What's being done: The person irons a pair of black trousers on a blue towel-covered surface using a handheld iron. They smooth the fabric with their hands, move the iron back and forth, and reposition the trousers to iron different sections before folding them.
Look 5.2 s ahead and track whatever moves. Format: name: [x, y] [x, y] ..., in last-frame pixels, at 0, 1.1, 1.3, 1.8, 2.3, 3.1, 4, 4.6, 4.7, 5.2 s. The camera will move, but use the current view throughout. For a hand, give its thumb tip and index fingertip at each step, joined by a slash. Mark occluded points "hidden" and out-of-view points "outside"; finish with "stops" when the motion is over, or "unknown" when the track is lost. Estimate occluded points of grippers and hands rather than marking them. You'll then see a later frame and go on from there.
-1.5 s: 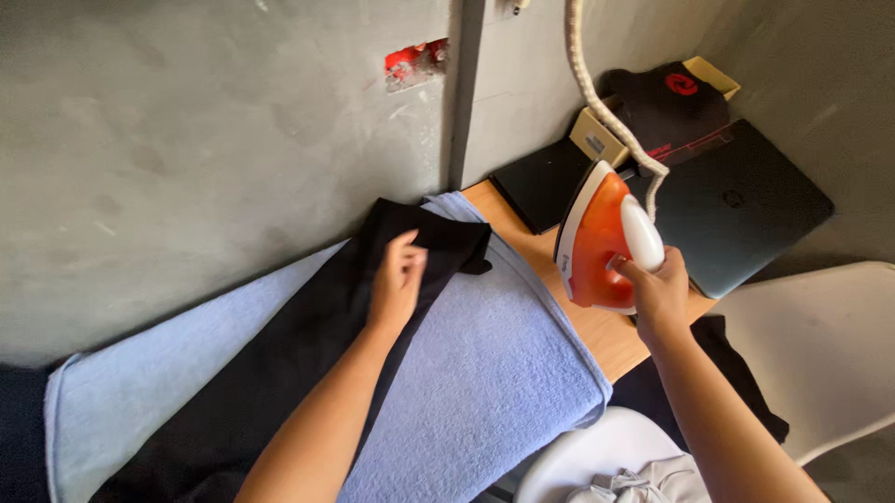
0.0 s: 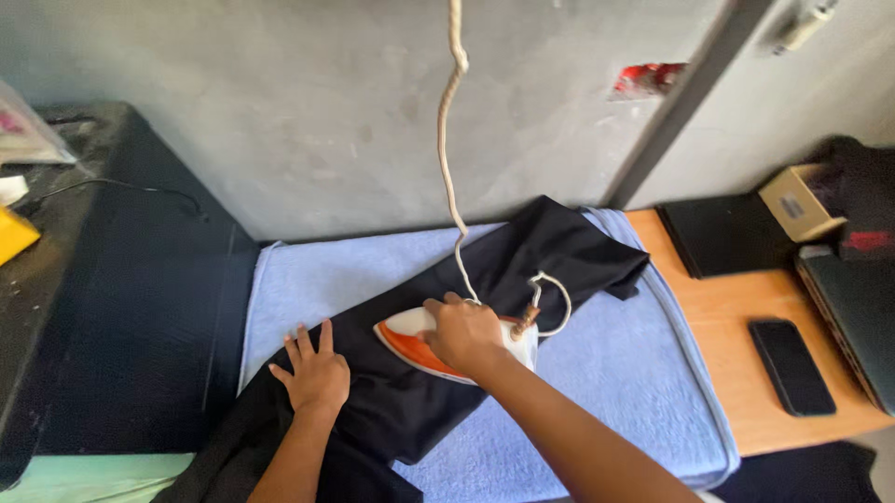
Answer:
orange and white iron: [450, 342] [421, 313] [453, 297] [372, 343] [424, 300] [471, 290] [498, 341] [498, 304] [495, 304] [507, 300]
black trousers: [406, 384] [376, 388] [373, 385] [387, 398] [384, 384] [384, 384] [388, 376] [381, 377] [379, 375] [386, 371]
left hand: [333, 357]/[321, 321] [240, 384]/[229, 381] [233, 378]/[223, 382] [284, 368]/[277, 364] [284, 394]/[277, 367] [320, 399]/[316, 384] [345, 419]/[341, 416] [292, 390]/[290, 390] [290, 381]/[287, 381] [303, 378]/[300, 378]
right hand: [423, 336]/[433, 308] [402, 318]/[392, 289] [442, 303]/[426, 277] [338, 352]/[330, 322] [405, 303]/[397, 272] [449, 291]/[443, 262] [472, 324]/[486, 305] [466, 280]/[481, 260] [465, 282]/[482, 258] [494, 289]/[496, 255]

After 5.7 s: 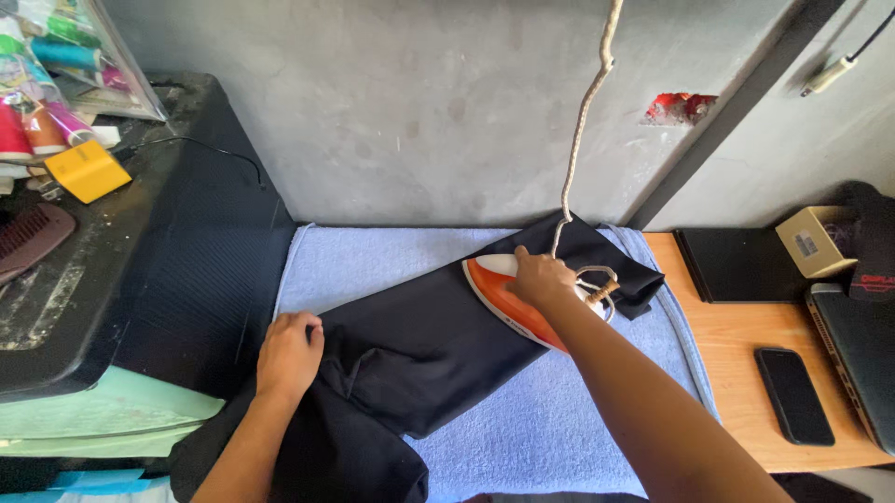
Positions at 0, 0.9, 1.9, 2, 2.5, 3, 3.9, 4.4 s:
orange and white iron: [531, 298] [557, 323] [558, 366] [562, 372] [645, 321] [677, 368] [669, 320] [673, 415]
black trousers: [406, 356] [414, 362] [401, 371] [403, 373] [403, 387] [434, 398] [466, 397] [521, 402]
left hand: [319, 329]/[315, 324] [319, 357]/[301, 352] [303, 457]/[288, 398] [302, 453]/[291, 407] [321, 369]/[321, 376] [390, 337]/[409, 339] [425, 337]/[437, 333] [564, 366]/[555, 348]
right hand: [511, 292]/[524, 259] [545, 316]/[555, 280] [560, 356]/[561, 321] [551, 371]/[564, 329] [665, 349]/[701, 332] [674, 408]/[704, 390] [679, 379]/[718, 358] [570, 463]/[579, 432]

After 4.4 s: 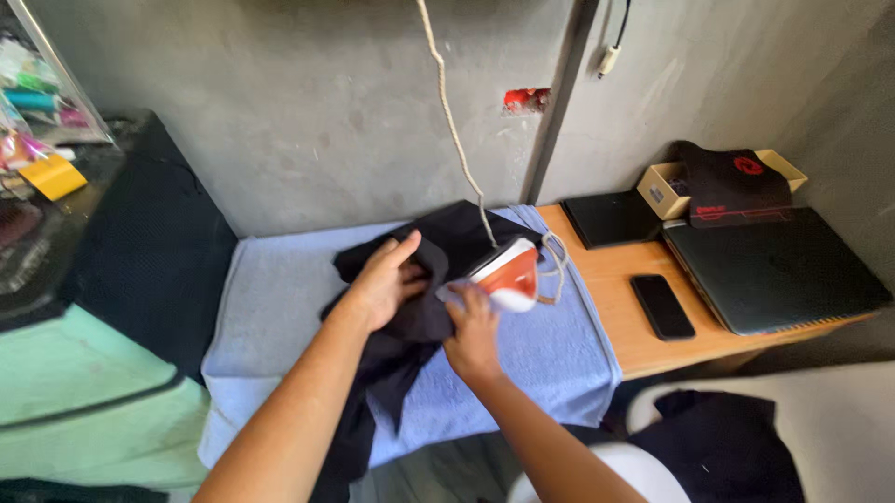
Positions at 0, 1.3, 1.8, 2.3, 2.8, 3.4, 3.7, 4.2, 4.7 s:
orange and white iron: [508, 275] [474, 291] [584, 215] [531, 297] [451, 316] [538, 240] [550, 254] stops
black trousers: [413, 300] [373, 305] [308, 272] [306, 277] [307, 284] [318, 280] [316, 287] [358, 307] [368, 351]
left hand: [412, 241]/[418, 243] [308, 283]/[290, 277] [228, 258]/[208, 257] [236, 251]/[215, 247] [248, 250]/[228, 246] [267, 251]/[248, 246] [277, 252]/[259, 246] [331, 247]/[307, 212] [306, 277]/[312, 266]
right hand: [448, 331]/[444, 298] [502, 322]/[485, 300] [575, 244]/[595, 231] [527, 339]/[548, 320] [462, 353]/[472, 330] [524, 272]/[549, 262] [526, 299]/[563, 295] [415, 289]/[407, 285] [444, 283]/[452, 243]

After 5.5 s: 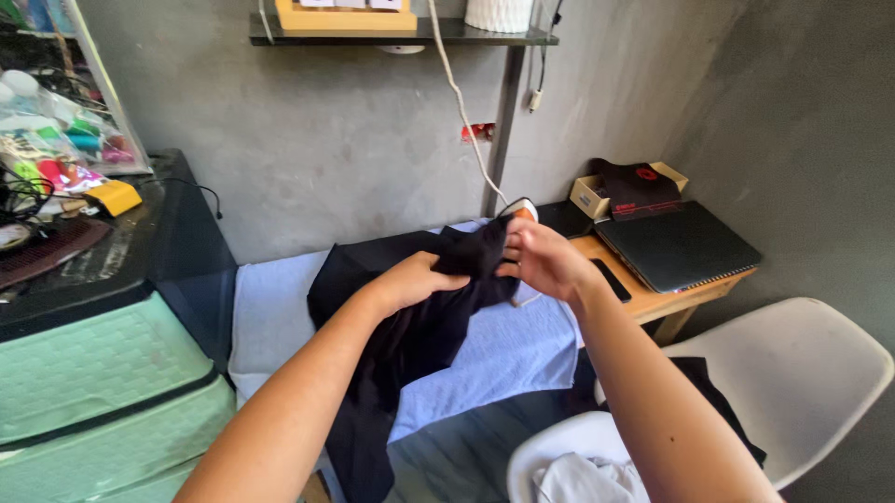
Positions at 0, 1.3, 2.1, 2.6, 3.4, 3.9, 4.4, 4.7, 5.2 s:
black trousers: [413, 328] [427, 359] [420, 362] [425, 283] [386, 350] [399, 369] [433, 376] [457, 375] [530, 382]
left hand: [471, 287]/[472, 280] [404, 242]/[409, 257] [437, 236]/[428, 241] [348, 224]/[345, 227] [313, 260]/[313, 258] [414, 304]/[423, 286] [339, 304]/[331, 295] [366, 313]/[365, 286] [522, 340]/[514, 271]
right hand: [522, 248]/[497, 240] outside/[434, 487] [414, 461]/[414, 475] [463, 238]/[430, 236] [444, 314]/[429, 302] [453, 303]/[428, 259] [514, 271]/[507, 271] [526, 245]/[518, 250] [562, 262]/[557, 268]

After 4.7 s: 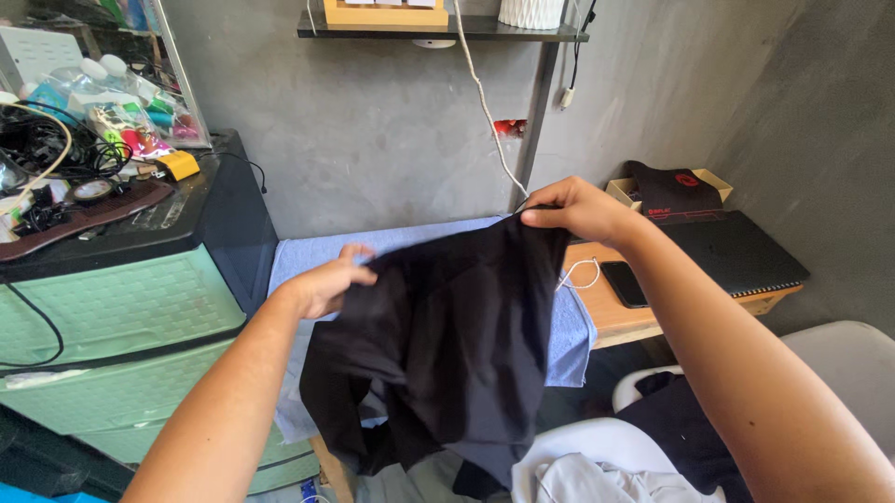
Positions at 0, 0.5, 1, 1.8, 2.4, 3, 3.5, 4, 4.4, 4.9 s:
black trousers: [447, 342] [511, 350] [513, 351] [616, 306] [632, 360] [573, 384] [523, 399] [533, 394] [558, 375] [559, 383]
left hand: [370, 278]/[374, 254] [508, 311]/[510, 248] [478, 270]/[478, 246] [588, 251]/[577, 215] [569, 348]/[547, 335] [511, 308]/[512, 301] [523, 314]/[522, 316] [514, 309]/[519, 303] [526, 293]/[531, 278] [550, 306]/[555, 299]
right hand: [522, 222]/[516, 227] [550, 237]/[546, 244] [626, 311]/[614, 288] [782, 173]/[819, 138] [809, 250]/[797, 253] [723, 349]/[730, 332] [563, 338]/[553, 327] [586, 333]/[562, 316] [641, 326]/[615, 314] [656, 321]/[641, 311]

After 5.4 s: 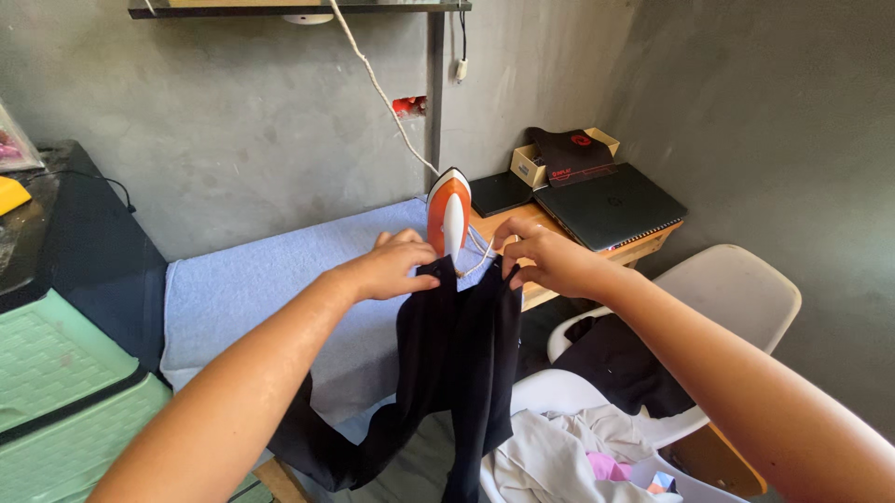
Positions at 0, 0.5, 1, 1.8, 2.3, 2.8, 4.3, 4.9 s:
black trousers: [454, 349] [446, 368] [450, 347] [471, 360] [454, 365] [393, 379] [504, 194] [318, 304]
left hand: [438, 285]/[438, 272] [456, 290]/[434, 288] [466, 263]/[451, 259] [468, 242]/[474, 257] [452, 298]/[455, 276] [394, 281]/[387, 263] [315, 235]/[298, 228] [287, 154]/[274, 125]
right hand: [514, 289]/[512, 278] [491, 297]/[487, 288] [513, 286]/[511, 280] [483, 268]/[485, 256] [474, 290]/[479, 262] [402, 389]/[380, 365] [544, 180]/[515, 175] [382, 273]/[388, 235]

